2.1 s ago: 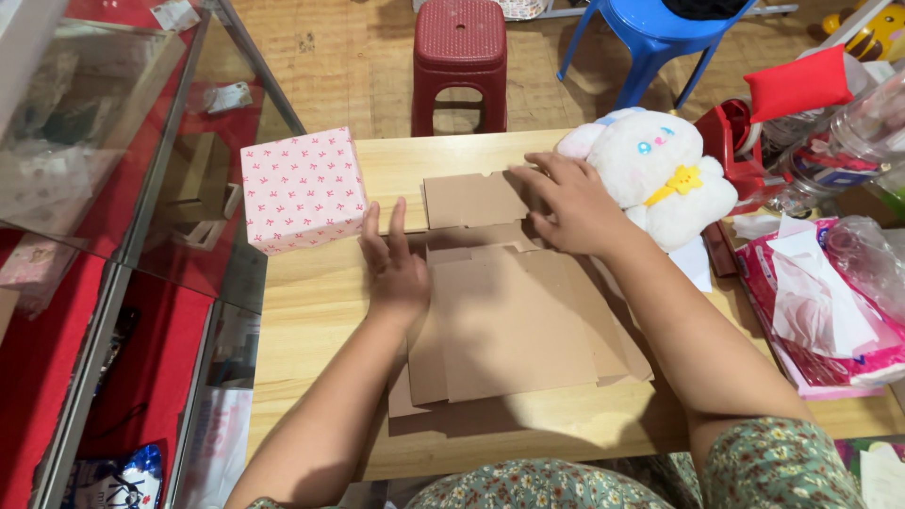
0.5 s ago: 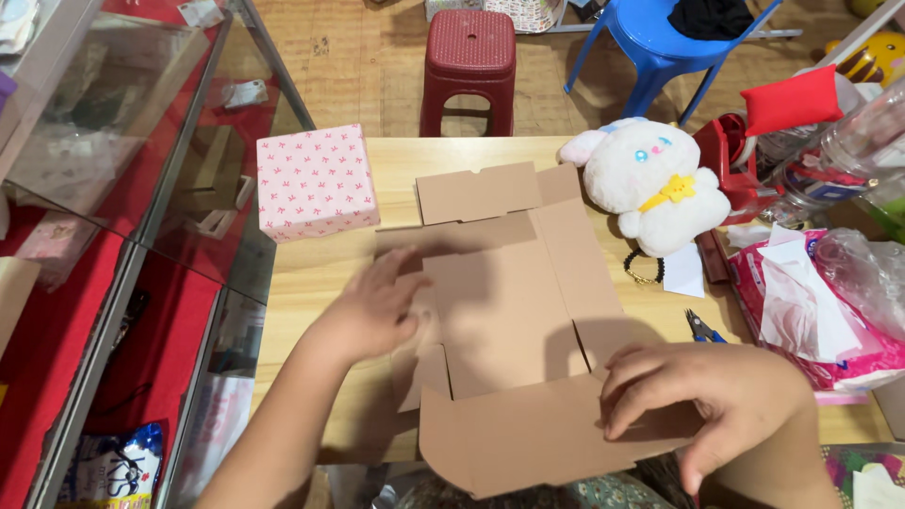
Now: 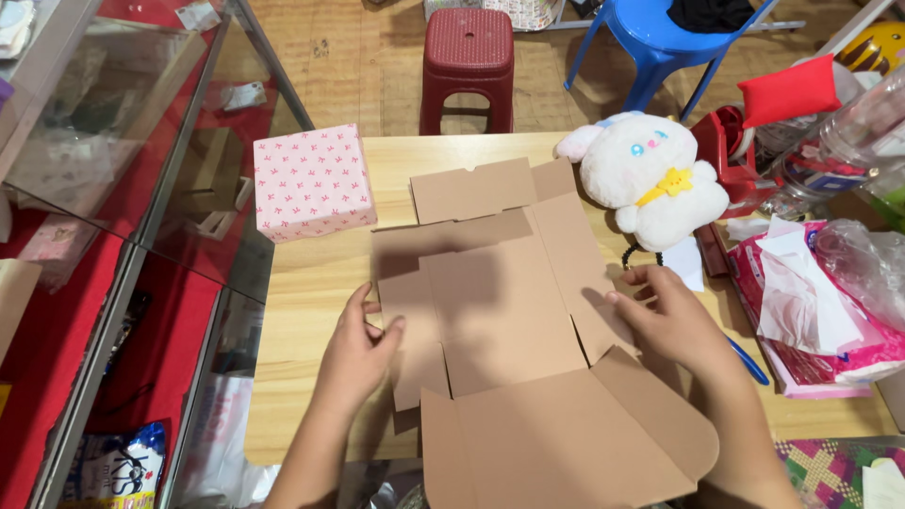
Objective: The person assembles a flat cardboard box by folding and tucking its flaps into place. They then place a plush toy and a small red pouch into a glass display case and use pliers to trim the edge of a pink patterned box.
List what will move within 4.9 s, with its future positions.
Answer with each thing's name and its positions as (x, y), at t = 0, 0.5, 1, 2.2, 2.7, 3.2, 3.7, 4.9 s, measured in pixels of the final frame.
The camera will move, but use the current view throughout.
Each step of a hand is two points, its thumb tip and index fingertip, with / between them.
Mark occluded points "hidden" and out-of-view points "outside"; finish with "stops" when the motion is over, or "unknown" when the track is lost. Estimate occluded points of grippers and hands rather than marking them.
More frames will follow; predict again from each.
left hand: (403, 325)/(364, 287) (415, 295)/(383, 243) (476, 227)/(494, 199) (487, 189)/(464, 151) (486, 189)/(462, 152) (487, 189)/(463, 153) (489, 192)/(495, 177) (504, 198)/(486, 166)
right hand: (608, 301)/(618, 285) (569, 295)/(575, 252) (550, 286)/(524, 260) (578, 329)/(566, 268) (586, 338)/(592, 273) (587, 340)/(579, 262) (554, 301)/(559, 227) (512, 333)/(510, 260)

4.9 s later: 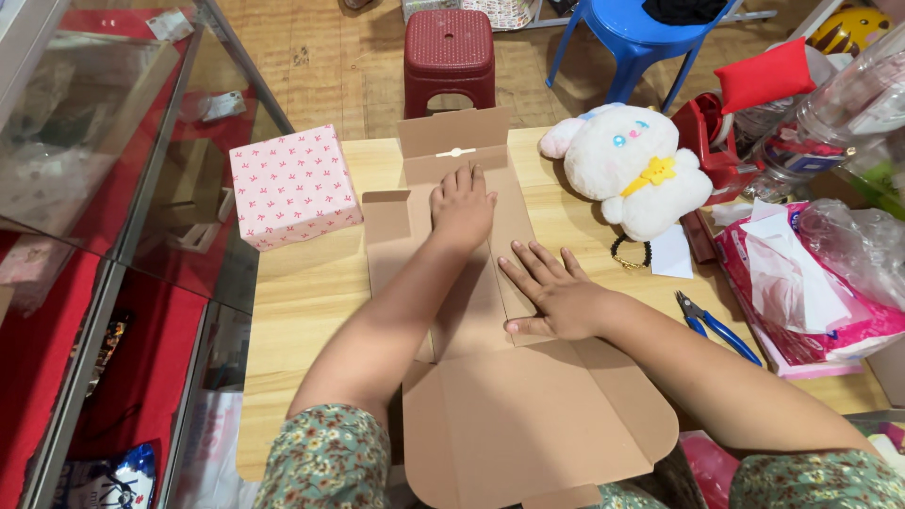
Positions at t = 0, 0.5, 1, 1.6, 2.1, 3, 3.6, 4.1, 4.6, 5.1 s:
flat brown cardboard box: (488, 304) (478, 308) (484, 306) (492, 308) (494, 307) (505, 307) (511, 304) (508, 304) (513, 304) (506, 310)
left hand: (495, 197)/(476, 166) (380, 275)/(344, 274) (434, 270)/(412, 214) (448, 357)/(411, 273) (450, 325)/(424, 267) (442, 308)/(428, 251) (464, 380)/(443, 283) (444, 387)/(421, 296) (440, 365)/(422, 296) (428, 371)/(424, 309)
right hand: (510, 331)/(504, 259) (512, 325)/(501, 262) (510, 324)/(499, 263) (452, 241)/(432, 190) (442, 233)/(424, 178) (444, 345)/(446, 328) (453, 331)/(446, 321) (446, 314)/(438, 330) (461, 305)/(450, 310) (426, 322)/(417, 319)

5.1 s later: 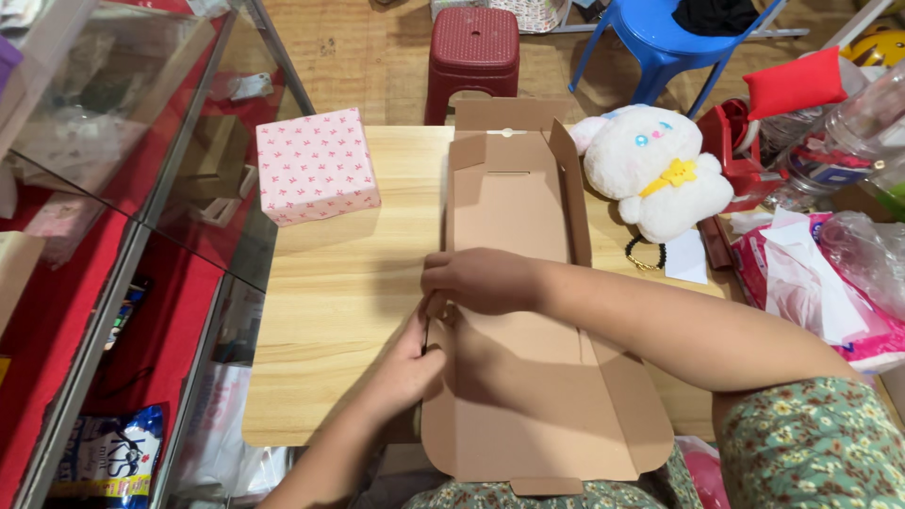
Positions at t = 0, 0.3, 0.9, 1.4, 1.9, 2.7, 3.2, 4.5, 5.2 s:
flat brown cardboard box: (520, 294) (516, 285) (528, 288) (529, 280) (531, 280) (527, 275) (522, 275) (514, 269) (513, 266)
left hand: (439, 350)/(438, 289) (420, 348)/(430, 308) (483, 200)/(459, 149) (470, 198)/(456, 153) (480, 198)/(464, 157) (440, 197)/(444, 150) (429, 195)/(432, 171) (421, 226)/(406, 201) (419, 332)/(445, 269)
right hand: (440, 300)/(432, 297) (470, 291)/(460, 295) (529, 258)/(511, 232) (612, 177)/(599, 161) (591, 185)/(579, 161) (613, 189)/(592, 165) (607, 191)/(599, 201) (617, 231)/(611, 209) (636, 317)/(583, 293)

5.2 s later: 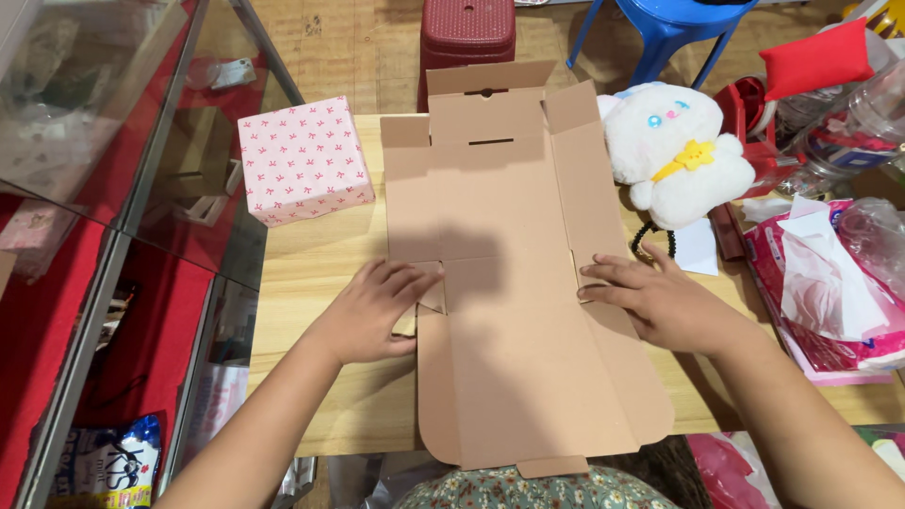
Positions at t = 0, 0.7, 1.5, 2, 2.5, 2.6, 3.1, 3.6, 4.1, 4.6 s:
flat brown cardboard box: (509, 269) (491, 209) (491, 215) (492, 217) (501, 218) (500, 220) (503, 215) (505, 228) (497, 234) (498, 232)
left hand: (413, 340)/(438, 275) (413, 309)/(433, 295) (427, 286)/(418, 241) (462, 281)/(458, 244) (494, 245)/(489, 201) (493, 245)/(488, 201) (500, 248)/(494, 202) (490, 243)/(484, 211) (458, 208)/(447, 167) (463, 214)/(455, 175)
right hand: (638, 317)/(583, 294) (616, 297)/(602, 286) (551, 274)/(544, 230) (546, 280)/(540, 237) (532, 197)/(537, 172) (520, 153)/(526, 124) (509, 92)/(510, 84) (532, 187)/(519, 174) (514, 231)/(512, 217) (563, 184)/(558, 156)

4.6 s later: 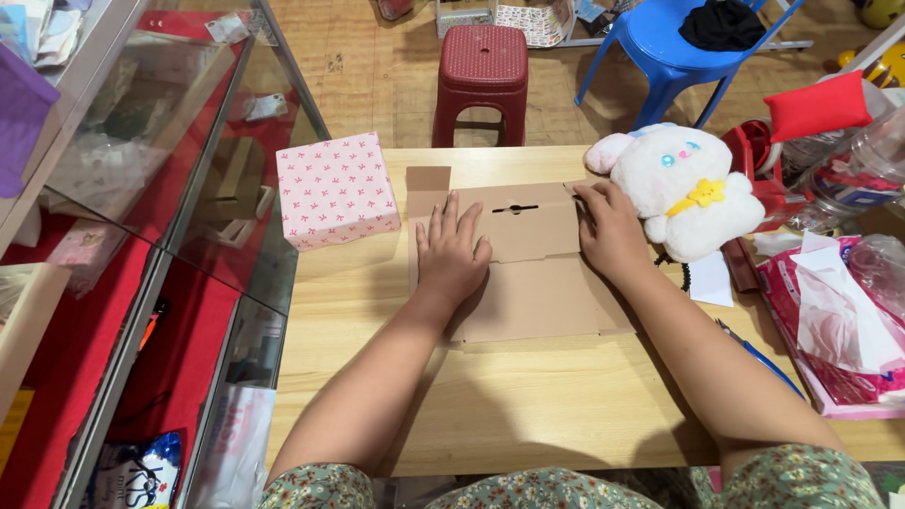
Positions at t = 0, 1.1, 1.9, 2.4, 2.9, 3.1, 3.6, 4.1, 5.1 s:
flat brown cardboard box: (518, 260) (510, 257) (515, 231) (513, 211) (522, 213) (524, 211) (449, 135) (149, 288) (422, 262)
left hand: (483, 242)/(476, 204) (486, 247)/(466, 201) (450, 250)/(416, 212) (449, 231)/(426, 196) (450, 231)/(430, 207) (460, 237)/(463, 219) (369, 222)/(347, 165) (87, 470)/(36, 410) (324, 347)/(330, 302)
right hand: (582, 215)/(578, 189) (511, 235)/(518, 193) (590, 256)/(618, 212) (579, 239)/(596, 208) (603, 241)/(618, 195) (614, 249)/(631, 196) (583, 192)/(560, 164) (375, 247)/(353, 217) (537, 254)/(516, 234)

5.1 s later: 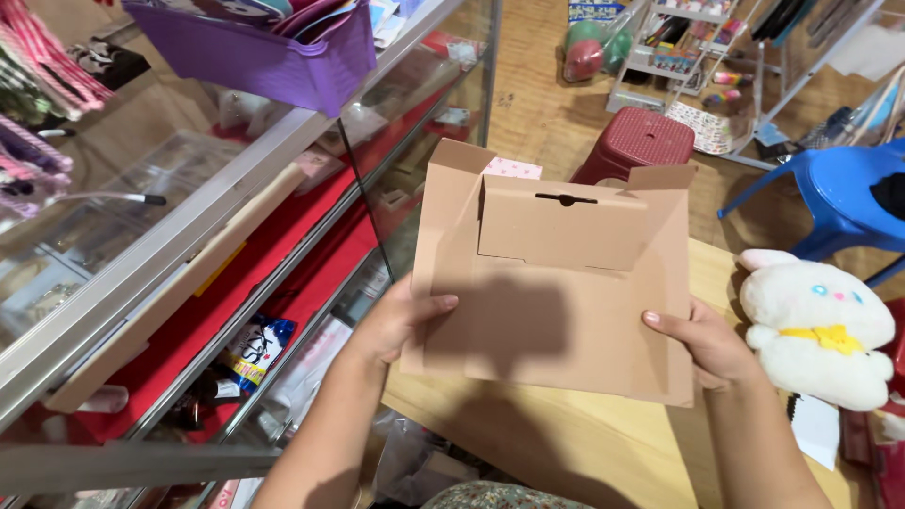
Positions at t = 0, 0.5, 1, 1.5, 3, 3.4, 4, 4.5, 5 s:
flat brown cardboard box: (552, 276) (388, 326) (136, 336) outside (306, 210) stops
pink patterned box: (512, 170) (512, 170) (512, 170) (512, 170) (512, 170) (486, 198) (551, 221) (599, 257) (610, 257)
white plush bunny: (817, 325) (817, 325) (817, 325) (817, 325) (817, 325) (817, 325) (801, 329) (807, 328) (781, 261)
left hand: (453, 303)/(468, 272) (342, 362)/(344, 331) (229, 417)/(223, 391) (126, 388)/(120, 365) (411, 256)/(393, 221) (461, 201)/(435, 191) (512, 233)/(500, 199) (560, 268)/(550, 234) (604, 286)/(584, 242)
right hand: (652, 319)/(635, 294) (517, 319)/(497, 291) (414, 280)/(397, 257) (346, 235)/(333, 216) (501, 273)/(490, 264) (660, 342)/(648, 331) (824, 354)/(880, 376) (781, 349)/(898, 375) (756, 320)/(849, 322)

